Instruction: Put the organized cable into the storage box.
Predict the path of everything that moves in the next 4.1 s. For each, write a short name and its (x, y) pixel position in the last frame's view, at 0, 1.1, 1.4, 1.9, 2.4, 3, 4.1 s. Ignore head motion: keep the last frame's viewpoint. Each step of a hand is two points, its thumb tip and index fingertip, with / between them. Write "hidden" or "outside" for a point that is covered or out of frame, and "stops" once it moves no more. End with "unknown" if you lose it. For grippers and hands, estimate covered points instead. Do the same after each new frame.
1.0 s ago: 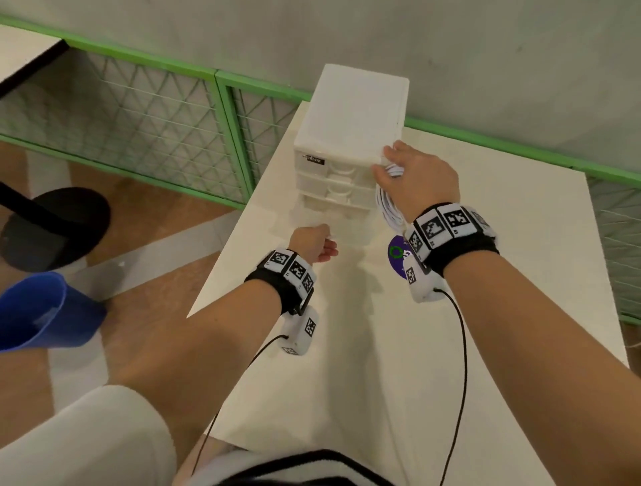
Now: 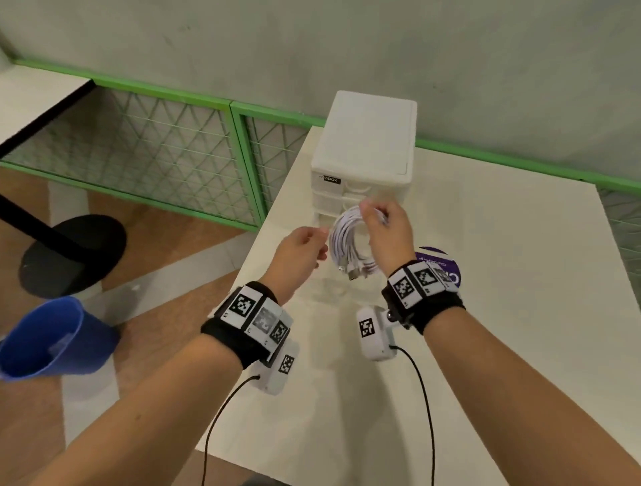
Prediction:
coiled white cable: (351, 241) (352, 230) (337, 239) (327, 221) (327, 221) (327, 221) hidden
clear plastic drawer: (335, 273) (335, 273) (335, 273) (337, 257) (341, 251) (339, 241) (340, 229)
left hand: (324, 227)/(328, 238) (345, 241)/(333, 228) (317, 205)/(327, 214) (342, 156)/(318, 149) (340, 155)/(324, 145) stops
right hand: (362, 200)/(364, 209) (358, 265)/(360, 231) (348, 264)/(360, 238) (335, 293)/(356, 239) (340, 283)/(357, 231) (346, 256)/(345, 217) (352, 225)/(365, 232)

